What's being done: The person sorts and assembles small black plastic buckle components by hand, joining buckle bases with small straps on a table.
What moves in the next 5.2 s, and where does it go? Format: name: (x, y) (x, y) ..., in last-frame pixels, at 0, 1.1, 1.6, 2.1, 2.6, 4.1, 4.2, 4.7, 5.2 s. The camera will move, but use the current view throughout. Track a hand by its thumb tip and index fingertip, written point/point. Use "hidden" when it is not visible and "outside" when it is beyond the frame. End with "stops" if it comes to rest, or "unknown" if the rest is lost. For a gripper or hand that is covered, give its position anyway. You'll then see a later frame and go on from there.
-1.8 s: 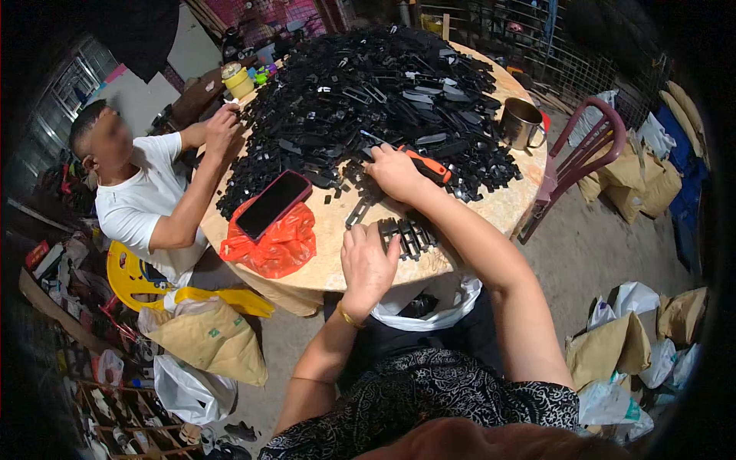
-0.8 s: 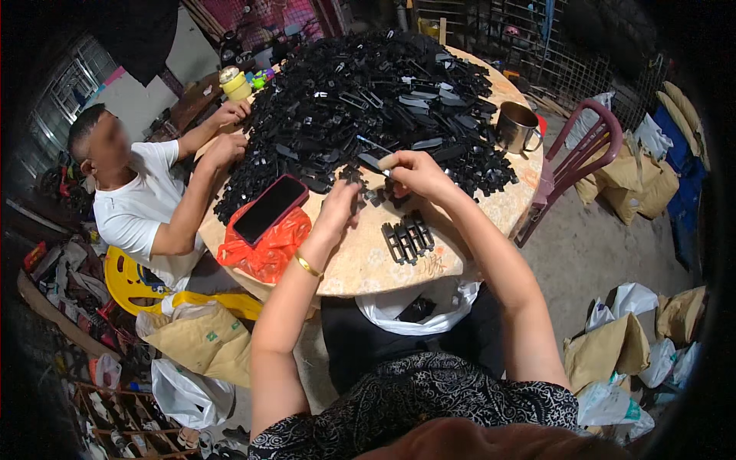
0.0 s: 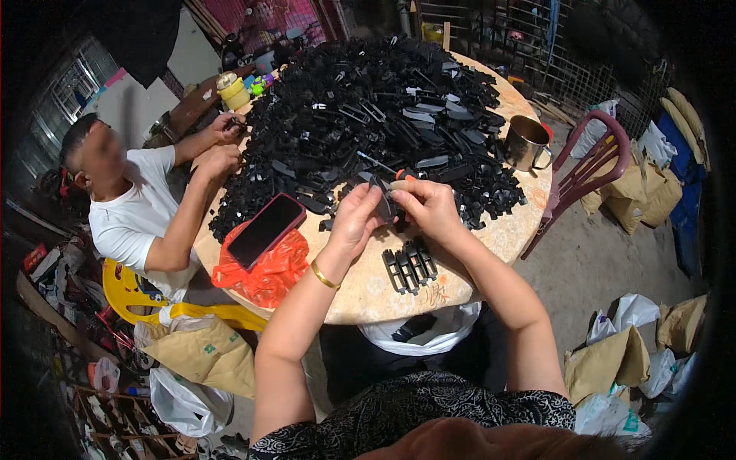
black plastic buckle base: (381, 201) (368, 207) (341, 224) stops
black plastic buckle base: (393, 271) (393, 271) (394, 269) (361, 210) (363, 209) (357, 211) (356, 213) (373, 244) hidden
left hand: (373, 184)/(386, 185) (360, 182)/(360, 184) (406, 275)/(382, 254) (360, 189)/(364, 194) (356, 186)/(368, 188) (355, 186)/(362, 195) (350, 186)/(358, 193) (390, 241)/(389, 239) (452, 333)/(454, 302)
right hand: (395, 196)/(392, 190) (393, 217)/(388, 202) (364, 206)/(368, 200) (376, 183)/(364, 162) (377, 186)/(369, 173) (373, 215)/(372, 204) (370, 219)/(370, 208) (384, 188)/(370, 166) (383, 175)/(359, 166)

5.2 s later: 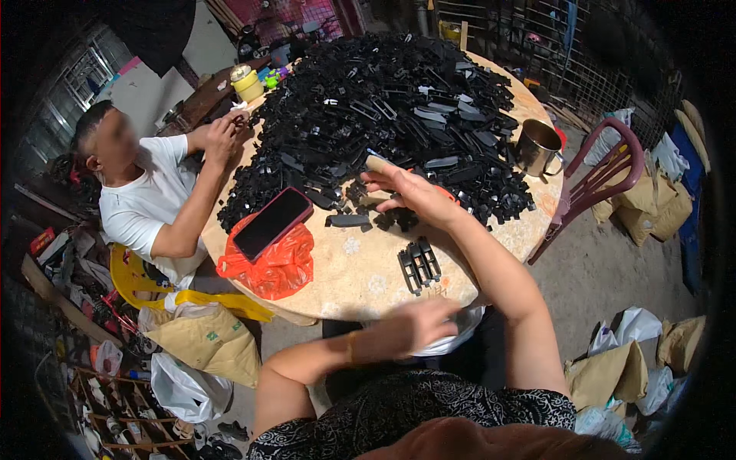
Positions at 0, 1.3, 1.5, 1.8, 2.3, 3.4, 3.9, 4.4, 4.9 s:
black plastic buckle base: (409, 271) (409, 271) (409, 271) (409, 271) (409, 271) (358, 220) (349, 195) (363, 198) (363, 203)
left hand: (451, 336)/(455, 306) (371, 189)/(368, 175) (374, 192)/(371, 181) (374, 190)/(372, 186) (373, 190)/(369, 185) (363, 212)/(363, 207) (338, 177)/(356, 179) (350, 183)/(369, 181) (352, 182)/(367, 182)
right hand: (391, 174)/(369, 163) (371, 250)/(370, 164) (373, 226)/(370, 167) (376, 227)/(369, 169) (384, 213)/(363, 166) (382, 200)/(380, 198) (380, 201)/(373, 195) (382, 179)/(379, 171) (378, 194)/(382, 186)

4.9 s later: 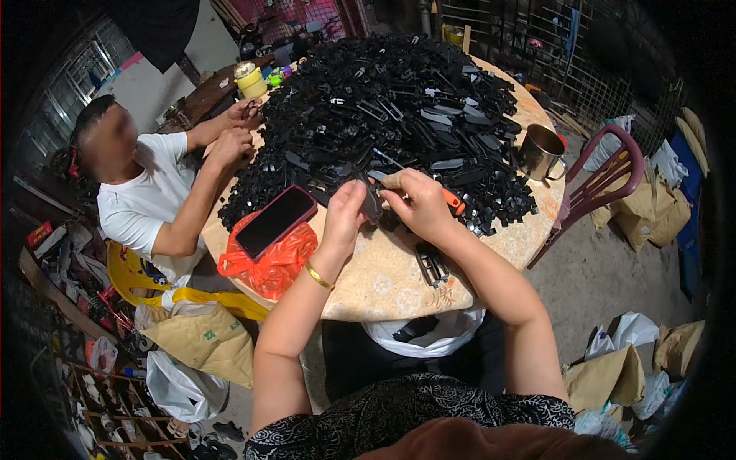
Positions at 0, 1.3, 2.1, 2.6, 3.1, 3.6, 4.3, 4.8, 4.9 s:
black plastic buckle base: (370, 202) (383, 232) (389, 255) (393, 269) stops
black plastic buckle base: (427, 267) (427, 267) (425, 245) (371, 202) (372, 207) (362, 209) (374, 238) (382, 258) (382, 258)
black plastic buckle base: (438, 263) (438, 263) (438, 263) (438, 263) (438, 263) (438, 263) (438, 263) (455, 257) (451, 260)
left hand: (358, 182)/(373, 181) (392, 233)/(386, 228) (434, 251)/(419, 228) (357, 174)/(374, 183) (363, 177)/(368, 183) (348, 175)/(349, 183) (430, 262)/(410, 247) (451, 272)/(449, 243) (446, 273)/(447, 247)
right hand: (384, 194)/(388, 186) (396, 201)/(388, 191) (398, 172)/(395, 161) (385, 197)/(384, 187) (382, 208)/(380, 195) (376, 234)/(375, 217) (381, 198)/(376, 186) (399, 164)/(397, 154) (398, 166)/(396, 156)

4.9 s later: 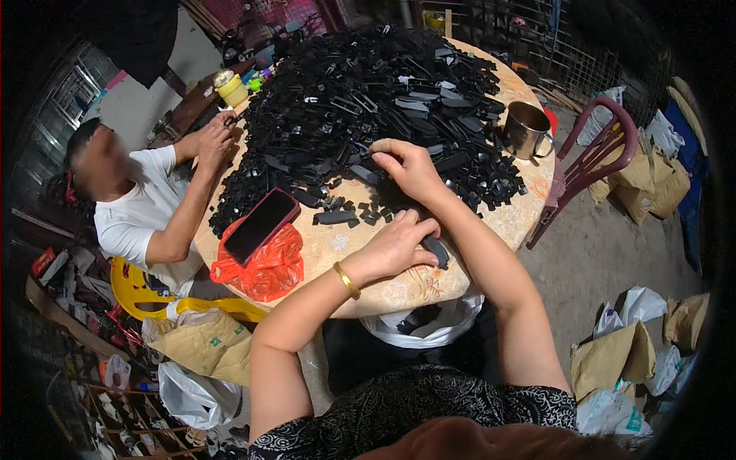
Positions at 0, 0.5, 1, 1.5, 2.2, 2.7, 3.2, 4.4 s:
orange and black screwdriver: (411, 183) (411, 183) (411, 183) (411, 183) (408, 176) (407, 172) (472, 159) (507, 154)
black plastic buckle base: (335, 217) (335, 217) (335, 217) (335, 217) (335, 217) (335, 217) (335, 217) (354, 212)
black plastic buckle base: (376, 263) (376, 263) (376, 263) (376, 263) (376, 263) (429, 312) hidden hidden
black plastic buckle base: (367, 253) (367, 253) (367, 253) (367, 253) (367, 253) (424, 306) hidden hidden
black plastic buckle base: (435, 250) (358, 185) (354, 186) (348, 194) hidden hidden hidden hidden
left hand: (434, 263)/(433, 236) (367, 195)/(366, 177) (343, 168)/(355, 163) (342, 169)/(352, 173) (358, 206)/(356, 210) (425, 321)/(430, 284) (435, 327)/(438, 299) (357, 221)/(353, 205)
right hand: (376, 158)/(373, 148) (369, 174)/(366, 167) (369, 183)/(365, 167) (361, 199)/(363, 190) (382, 167)/(378, 155) (407, 174)/(399, 157) (456, 149)/(450, 129) (414, 188)/(409, 185)

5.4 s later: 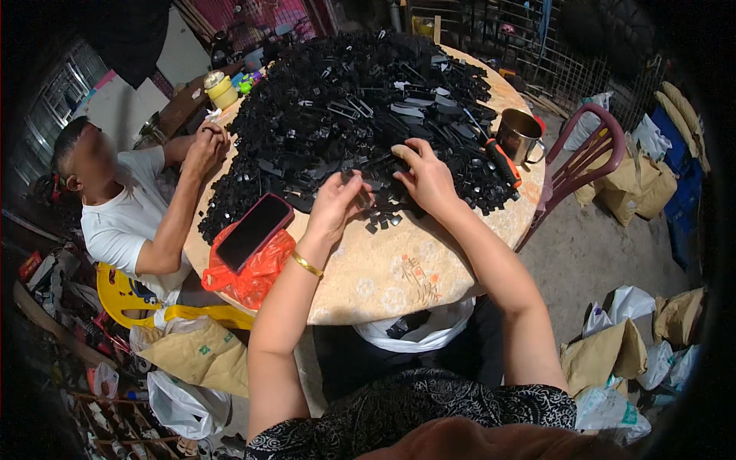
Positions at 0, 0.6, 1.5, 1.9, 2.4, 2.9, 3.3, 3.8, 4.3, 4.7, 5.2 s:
black plastic buckle base: (351, 190) (351, 190) (381, 203) (376, 206) (376, 229) (370, 248) stops
black plastic buckle base: (343, 179) (343, 179) (343, 179) (343, 179) (342, 179) (338, 180) (354, 186) (360, 194) (385, 201) stops
left hand: (356, 175)/(360, 174) (338, 174)/(358, 177) (376, 188)/(381, 181) (370, 188)/(380, 181) (344, 173)/(335, 170) (346, 183)/(339, 181) (346, 176)/(352, 171) (353, 181)/(365, 179) (378, 194)/(382, 186) stops
right hand: (401, 168)/(400, 158) (395, 194)/(399, 189) (388, 186)/(385, 176) (380, 202)/(375, 185) (375, 239)/(367, 216) (372, 224)/(374, 217) (374, 231)/(379, 220) (386, 199)/(389, 187) (389, 186)/(389, 177) (394, 190)/(393, 183) (395, 194)/(394, 186)

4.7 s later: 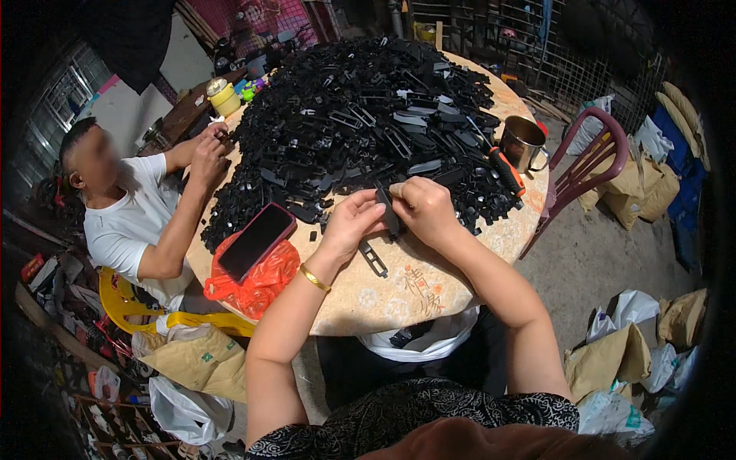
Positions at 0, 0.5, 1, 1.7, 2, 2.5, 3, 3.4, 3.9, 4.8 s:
black plastic buckle base: (388, 213) (384, 214) (381, 215) (374, 259) stops
black plastic buckle base: (371, 194) (371, 194) (371, 194) (371, 194) (371, 194) (373, 195) (366, 190) (382, 189) (391, 208) (385, 208)
left hand: (381, 203)/(385, 192) (382, 204)/(381, 194) (374, 201)/(377, 192) (359, 251)/(350, 231) (372, 251)/(371, 232) (369, 206)/(372, 189) (361, 181)/(364, 172) (374, 189)/(388, 184) (389, 198)/(393, 186) (384, 195)/(389, 182)
right hand: (397, 199)/(395, 192) (397, 203)/(397, 195) (392, 207)/(387, 192) (381, 247)/(380, 233) (383, 227)/(378, 221) (404, 219)/(404, 214) (396, 192)/(397, 178) (394, 191)/(391, 177) (399, 192)/(399, 184) (395, 200)/(389, 183)

